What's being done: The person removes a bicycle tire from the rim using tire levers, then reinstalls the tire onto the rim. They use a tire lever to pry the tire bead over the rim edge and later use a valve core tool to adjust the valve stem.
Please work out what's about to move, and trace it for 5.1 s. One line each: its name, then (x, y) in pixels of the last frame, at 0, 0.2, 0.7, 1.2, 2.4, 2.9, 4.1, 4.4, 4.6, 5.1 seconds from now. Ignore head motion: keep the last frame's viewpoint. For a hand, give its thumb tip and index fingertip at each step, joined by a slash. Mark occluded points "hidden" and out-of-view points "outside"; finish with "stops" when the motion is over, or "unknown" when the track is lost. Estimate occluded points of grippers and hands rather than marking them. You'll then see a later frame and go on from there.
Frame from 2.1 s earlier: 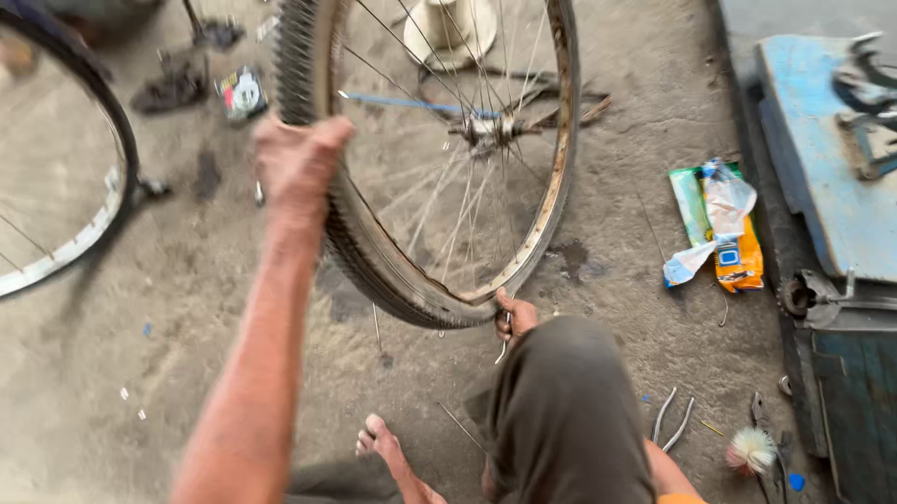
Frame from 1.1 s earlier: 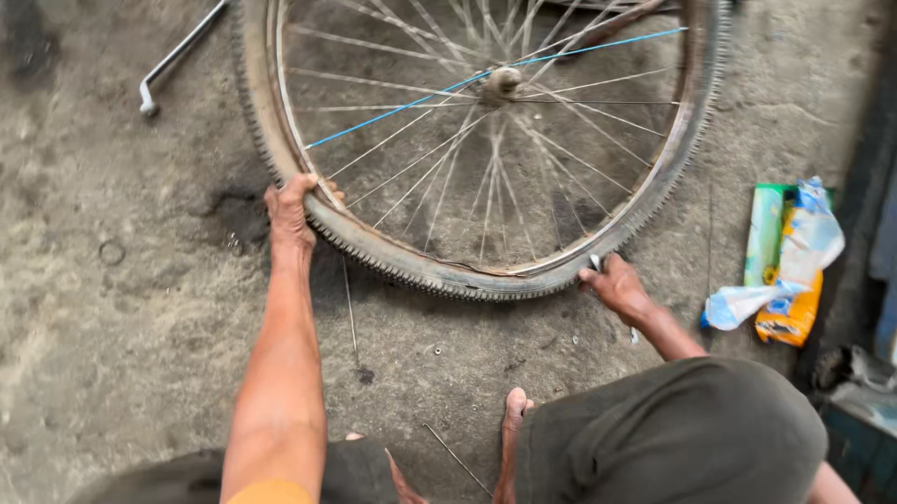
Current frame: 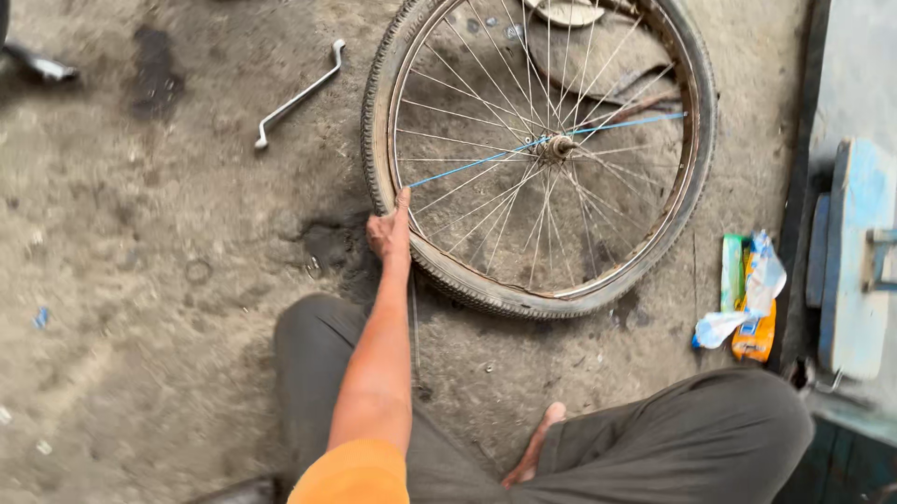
bent metal tire lever: (604, 337) (600, 353) (586, 414) (469, 254) (466, 251) (459, 250) (441, 280) (427, 289) (419, 283) (415, 270)
left hand: (410, 186)/(387, 221) (415, 198)/(398, 226) (422, 189)/(403, 214) (401, 165)/(389, 194) (394, 174)/(388, 197) (395, 177)/(392, 197) (404, 179)/(399, 203) (401, 183)/(396, 204) (398, 179)/(385, 196) (384, 166)/(385, 189)
right hand: (851, 419)/(864, 398) (791, 448)/(809, 422) (565, 414)/(572, 380) (461, 253)/(455, 249) (467, 247)/(443, 250) (467, 243)/(442, 255) (437, 286)/(435, 268) (422, 305)/(434, 273) (399, 305)/(431, 270) (372, 309)/(426, 266)

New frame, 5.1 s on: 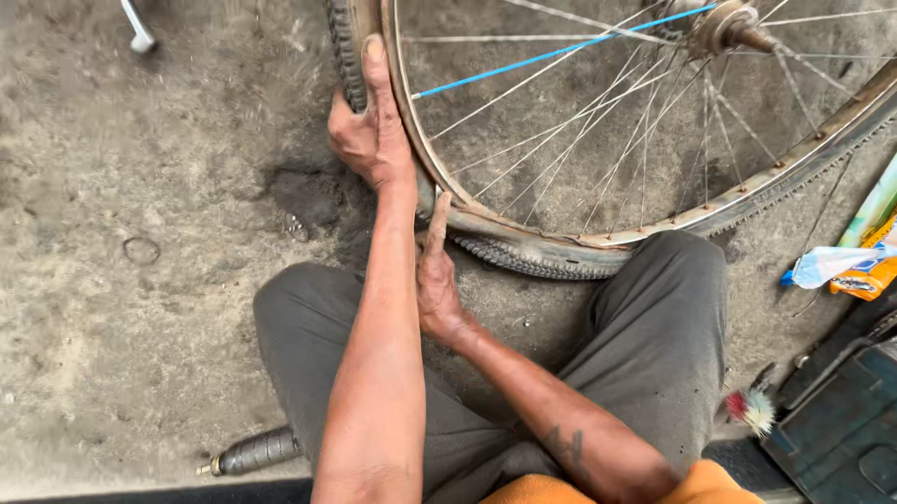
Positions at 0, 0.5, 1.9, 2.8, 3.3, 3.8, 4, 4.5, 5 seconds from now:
bicycle wheel with tire and blue spokes: (687, 42) (690, 49) (691, 36) (665, 54) (674, 45) (680, 30) (693, 30) stops
bent metal tire lever: (436, 207) (434, 204) (509, 212) (519, 205) (492, 213) (513, 240) (508, 242) (496, 242) (470, 226)
left hand: (375, 57)/(382, 80) (371, 53)/(371, 79) (374, 50)/(382, 76) (378, 67)/(379, 87) (377, 62)/(378, 77) (397, 67)/(378, 79) (408, 63)/(373, 82) (403, 61)/(369, 77) (406, 46)/(377, 69)
right hand: (383, 264)/(450, 202) (409, 260)/(453, 198) (522, 223)/(538, 225) (540, 204)/(529, 203) (537, 214)/(504, 219) (516, 253)/(500, 218) (510, 262)/(499, 221) (492, 264)/(488, 218) (439, 238)/(484, 201)

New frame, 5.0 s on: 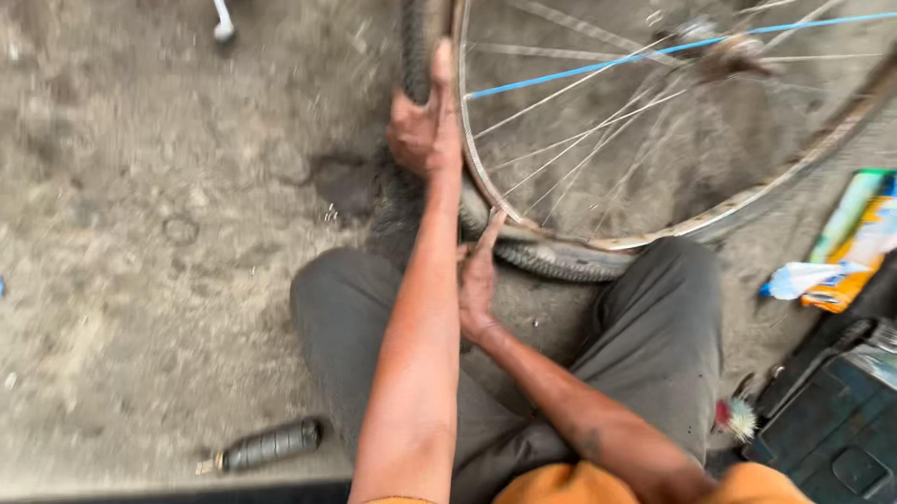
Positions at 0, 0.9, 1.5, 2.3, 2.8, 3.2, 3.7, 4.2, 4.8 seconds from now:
bicycle wheel with tire and blue spokes: (701, 59) (697, 47) (701, 47) (693, 51) (684, 54) (686, 62) (683, 70) (694, 61) (694, 57)
bent metal tire lever: (489, 227) (438, 191) (452, 164) (451, 165) (451, 179) (512, 180) (508, 190) (502, 194) (512, 212)
left hand: (445, 58)/(409, 79) (499, 39)/(457, 76) (450, 40)/(430, 73) (444, 45)/(400, 80) (432, 45)/(395, 66) (428, 57)/(413, 77) (422, 68)/(413, 92) (424, 68)/(412, 95) (440, 75)/(427, 108)
right hand: (460, 236)/(502, 204) (385, 167)/(445, 88) (423, 198)/(481, 134) (431, 217)/(470, 156) (469, 242)/(469, 173) (528, 191)/(493, 170) (527, 188)/(507, 197) (521, 199)/(493, 192) (520, 222)/(497, 198)

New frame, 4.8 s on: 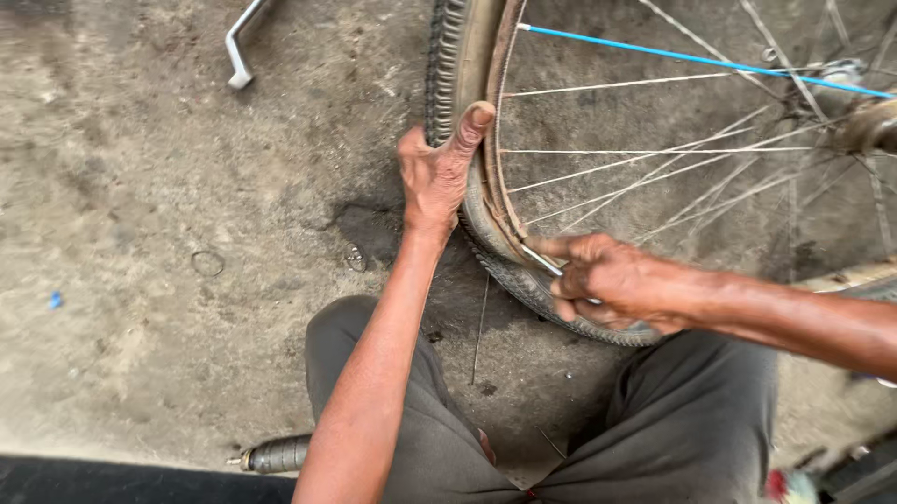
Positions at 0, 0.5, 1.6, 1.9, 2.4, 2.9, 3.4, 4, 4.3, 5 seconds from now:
bicycle wheel with tire and blue spokes: (820, 119) (833, 111) (835, 107) (833, 104) (834, 113) (839, 109) (825, 124) (825, 127) (821, 119) (833, 113)
bent metal tire lever: (552, 267) (538, 282) (523, 258) (509, 255) (500, 244) (500, 257) (506, 260) (492, 280) (503, 262) (592, 273)
left hand: (481, 116)/(468, 140) (501, 121)/(480, 117) (497, 97)/(477, 118) (501, 87)/(470, 113) (495, 89)/(477, 112) (519, 68)/(482, 109) (521, 67)/(502, 102) (518, 69)/(502, 71) (521, 73)/(485, 51) (541, 108)/(460, 76)
right hand: (559, 285)/(538, 245) (533, 303)/(526, 246) (512, 284)/(525, 222) (489, 278)/(526, 217) (463, 270)/(532, 218) (463, 262)/(544, 219) (471, 293)/(536, 228) (462, 282)/(536, 223) (473, 294)/(529, 232) (602, 290)/(592, 285)

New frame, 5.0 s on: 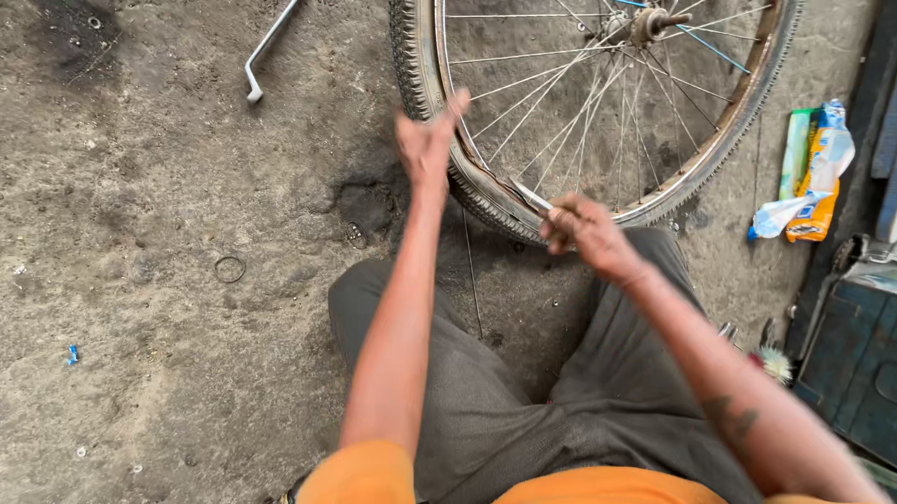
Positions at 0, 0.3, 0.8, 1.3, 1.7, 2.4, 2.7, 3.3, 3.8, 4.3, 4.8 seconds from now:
bicycle wheel with tire and blue spokes: (624, 35) (614, 44) (603, 70) (600, 60) (608, 40) (617, 29) (621, 29) (620, 33) (620, 41) (609, 60) (607, 69)
bent metal tire lever: (538, 202) (526, 171) (511, 181) (506, 190) (524, 192) (521, 211) (515, 214) (486, 226) (492, 212) (489, 213) (477, 235)
left hand: (463, 84)/(399, 93) (459, 133)/(446, 123) (459, 137)/(446, 132) (466, 135)/(450, 132) (462, 142)/(447, 136) (472, 141)/(467, 141) (470, 140)/(464, 142) (466, 141)/(458, 142) (462, 137)/(452, 133) (461, 134)/(452, 133) (463, 133)/(455, 141)
right hand: (550, 209)/(542, 213) (544, 181)/(525, 162) (527, 182)/(513, 173) (519, 180)/(504, 182) (541, 181)/(518, 194) (532, 223)/(511, 197) (523, 230)/(507, 198) (468, 246)/(500, 197) (485, 261)/(508, 208) (483, 262)/(501, 201) (484, 267)/(490, 207)

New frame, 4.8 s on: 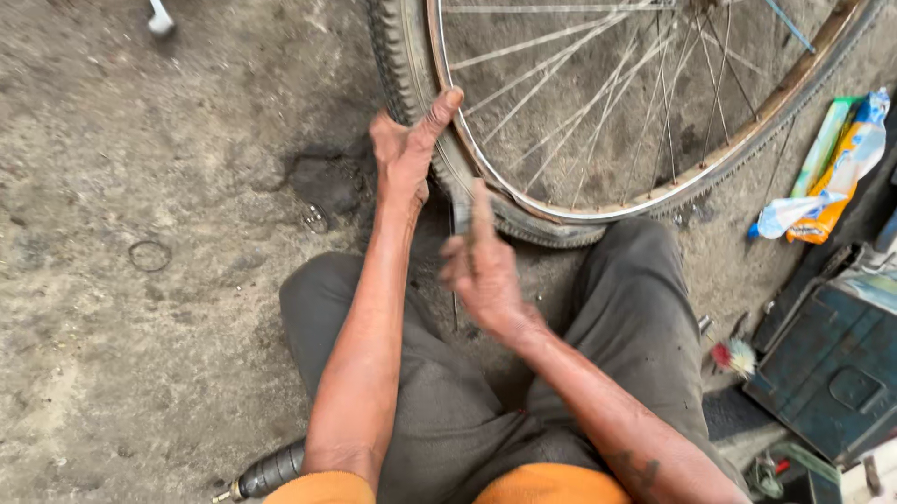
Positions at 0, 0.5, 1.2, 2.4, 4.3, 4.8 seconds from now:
bicycle wheel with tire and blue spokes: (652, 35) (650, 54) (652, 37) outside hidden hidden
bent metal tire lever: (461, 221) (545, 199) (550, 182) (569, 238) (492, 317) (492, 317)
left hand: (457, 98)/(446, 103) (469, 138)/(457, 122) (480, 139)/(454, 126) (484, 127)/(476, 118) unknown
right hand: (466, 257)/(480, 190) (573, 201)/(554, 190) (569, 179)/(545, 191) (544, 237)/(543, 184) unknown

